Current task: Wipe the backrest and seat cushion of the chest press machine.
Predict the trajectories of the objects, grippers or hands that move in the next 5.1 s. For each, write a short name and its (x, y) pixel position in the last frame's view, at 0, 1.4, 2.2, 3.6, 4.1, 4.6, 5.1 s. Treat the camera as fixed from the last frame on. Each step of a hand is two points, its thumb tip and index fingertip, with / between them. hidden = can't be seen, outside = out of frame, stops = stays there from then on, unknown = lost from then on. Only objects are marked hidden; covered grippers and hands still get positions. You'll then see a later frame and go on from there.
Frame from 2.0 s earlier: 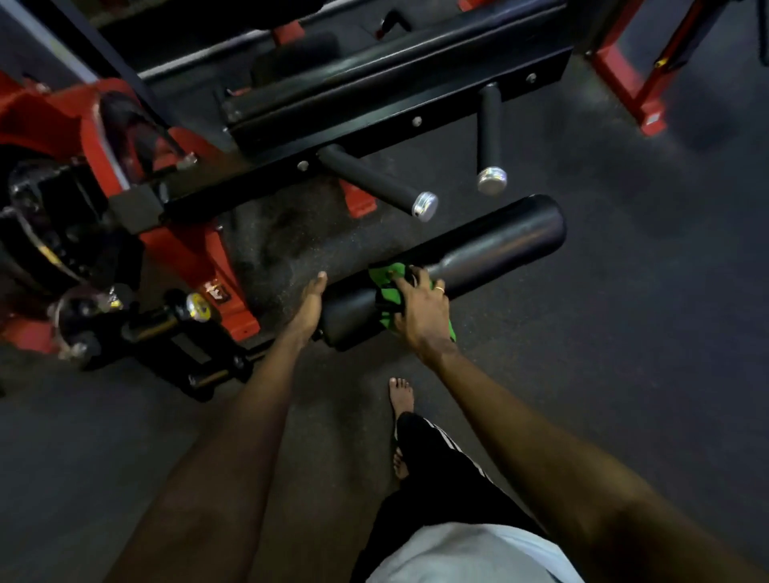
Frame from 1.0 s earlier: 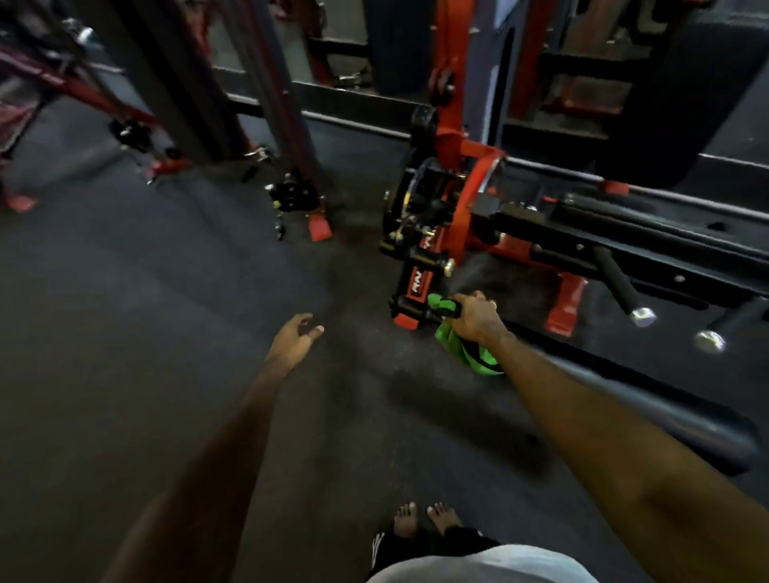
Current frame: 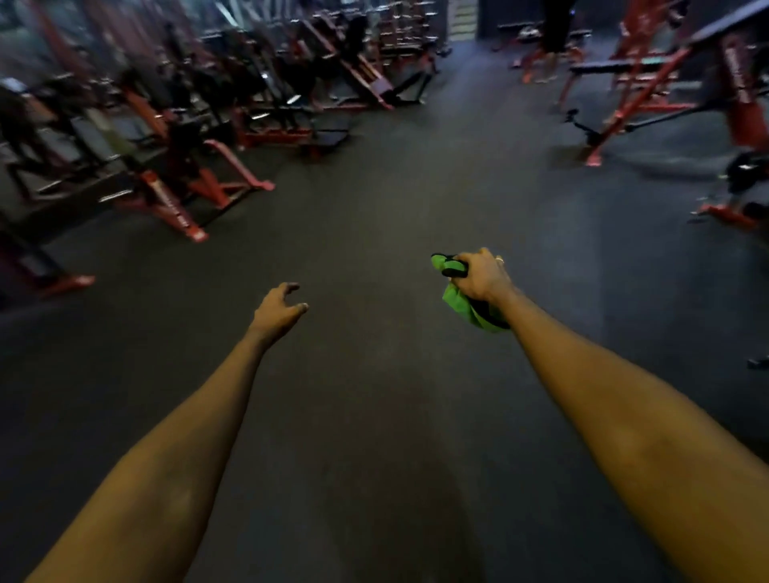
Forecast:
green and black cleaning cloth: (469, 295) (164, 174) (146, 126) (150, 82) (159, 78) (158, 72) (152, 66)
left hand: (308, 307)/(299, 291) (15, 211)/outside (49, 149)/(39, 143) (98, 96)/(93, 91) (118, 87)/(114, 83) (128, 82)/(125, 77) (139, 68)/(136, 65)
right hand: (447, 277)/(450, 270) (143, 166)/(147, 158) (133, 120)/(137, 114) (142, 78)/(146, 75) (151, 73)/(154, 70) (153, 69)/(153, 66) (152, 67)/(152, 61)

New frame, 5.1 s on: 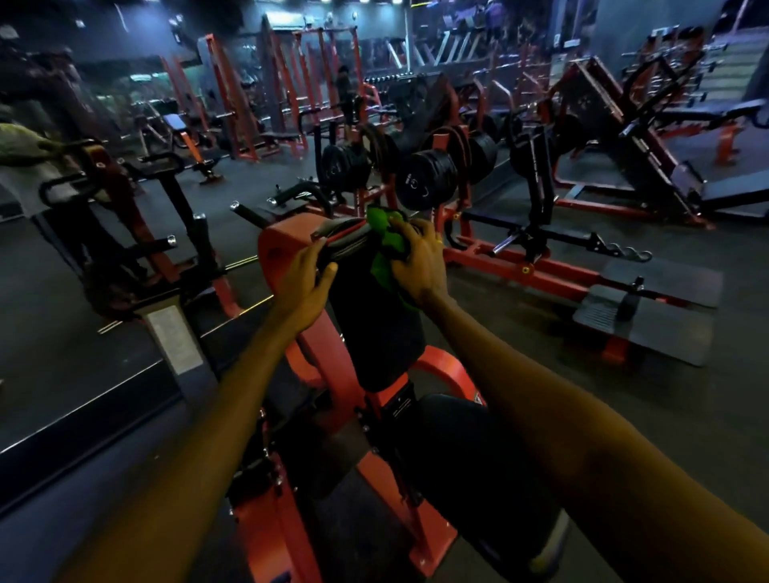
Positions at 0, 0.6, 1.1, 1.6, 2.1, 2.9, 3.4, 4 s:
green and black cleaning cloth: (389, 250) (398, 248) (401, 264) (395, 254) (405, 274) (415, 314) (411, 312) (405, 262)
left hand: (335, 265)/(325, 244) (347, 249)/(329, 241) (347, 249)/(325, 245) (347, 250)/(326, 246) (358, 244)/(326, 243) (354, 262)/(313, 253) (356, 261)/(312, 253) (373, 296)/(335, 284)
right hand: (390, 259)/(395, 226) (395, 249)/(398, 230) (401, 259)/(404, 244) (392, 253)/(399, 233) (406, 263)/(406, 256) (418, 308)/(409, 303) (415, 306)/(407, 303) (399, 256)/(397, 238)

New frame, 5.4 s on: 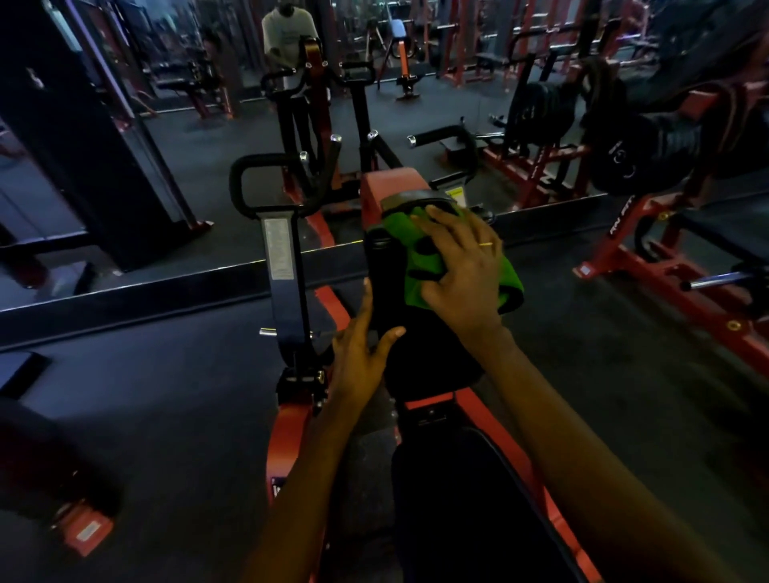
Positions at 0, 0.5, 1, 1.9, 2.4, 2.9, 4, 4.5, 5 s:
green and black cleaning cloth: (447, 257) (417, 262) (403, 317) hidden hidden (429, 361) (443, 372) (461, 289) (417, 360)
left hand: (402, 325)/(368, 280) (357, 238)/(373, 230) (369, 228)/(389, 214) unknown
right hand: (423, 269)/(424, 215) (395, 273)/(397, 224) (369, 322)/(369, 291) unknown

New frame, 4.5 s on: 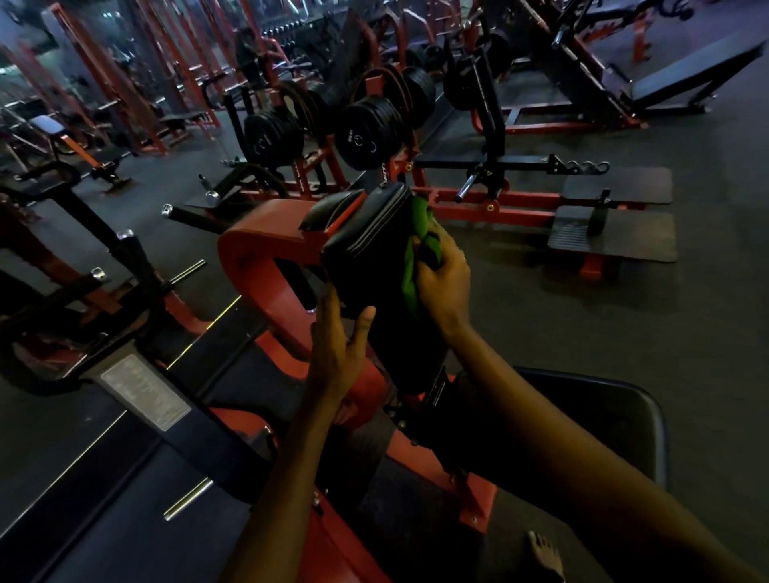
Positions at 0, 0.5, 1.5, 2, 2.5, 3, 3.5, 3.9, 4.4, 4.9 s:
green and black cleaning cloth: (421, 250) (417, 342) (560, 401) (562, 408) (573, 400) (505, 389) (553, 377) (510, 368) (550, 374) (596, 377)
left hand: (366, 303)/(332, 273) (359, 276)/(320, 243) (468, 416)/(436, 419) (481, 432)/(447, 431) (484, 424)/(451, 427) (488, 426)/(455, 431) (519, 411)/(485, 442) (526, 425)/(492, 447) (530, 424)/(494, 447) (545, 420)/(505, 448)
right hand: (417, 252)/(419, 220) (425, 353)/(424, 313) (528, 423)/(503, 384) (541, 444)/(505, 411) (554, 430)/(517, 393) (496, 407)/(465, 393) (550, 371)/(526, 366) (509, 364)/(495, 365) (541, 365)/(525, 365) (580, 367)/(574, 371)

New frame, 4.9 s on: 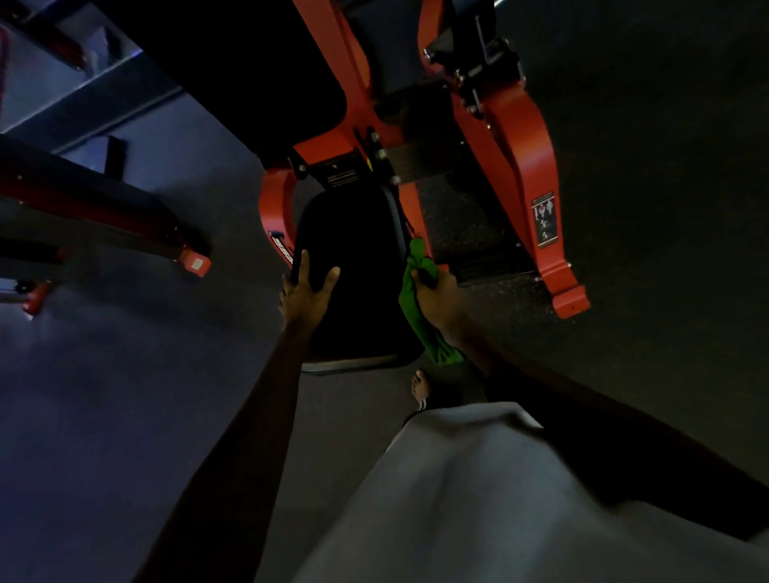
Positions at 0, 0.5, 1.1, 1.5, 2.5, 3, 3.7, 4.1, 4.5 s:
green and black cleaning cloth: (423, 301) (416, 324) (423, 366) (425, 373) (344, 373) (336, 386) (307, 363) (306, 355) (308, 303)
left hand: (337, 271)/(305, 253) (332, 283)/(301, 259) (322, 317)/(299, 287) (316, 323)/(300, 288) (293, 321)/(298, 287) (290, 307)/(298, 271) (295, 232)/(312, 205) (301, 225)/(315, 205) (286, 206)/(308, 203)
right hand: (419, 281)/(422, 279) (413, 312)/(416, 288) (400, 382)/(389, 340) (401, 390)/(383, 355) (325, 390)/(300, 369) (317, 394)/(308, 358) (285, 352)/(291, 322) (286, 350)/(296, 320) (296, 292)/(312, 265)

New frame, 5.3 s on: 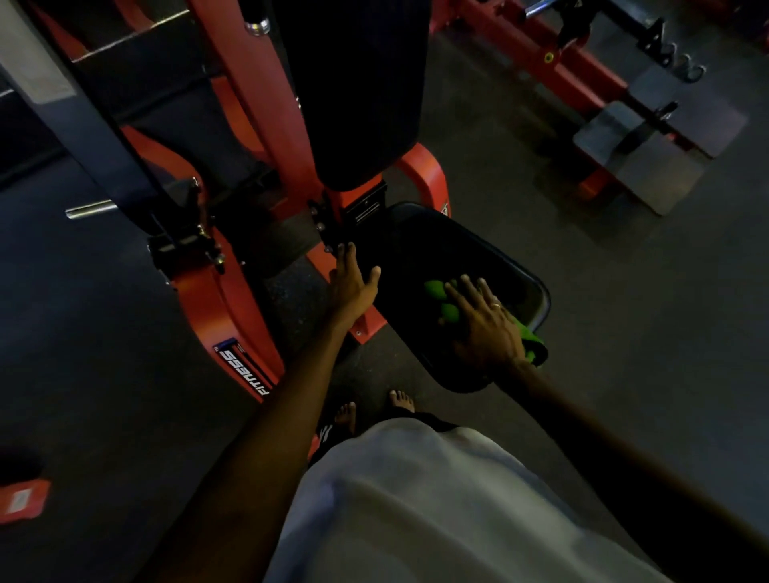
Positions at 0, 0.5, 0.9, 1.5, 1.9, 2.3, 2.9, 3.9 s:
green and black cleaning cloth: (483, 320) (455, 280) (445, 279) (404, 264) (433, 237) (409, 233) (450, 237) (432, 236)
left hand: (376, 272)/(350, 248) (387, 291)/(359, 277) (391, 311)/(363, 295) (409, 317)/(379, 311) (423, 300)/(375, 300) (426, 296)/(376, 299) (433, 302)/(382, 304) (439, 322)/(394, 318)
right hand: (442, 325)/(453, 284) (425, 288)/(412, 250) (421, 295)/(406, 264) (382, 279)/(358, 259) (405, 247)/(394, 221) (393, 239)/(377, 218) (432, 255)/(414, 228) (413, 247)/(395, 223)

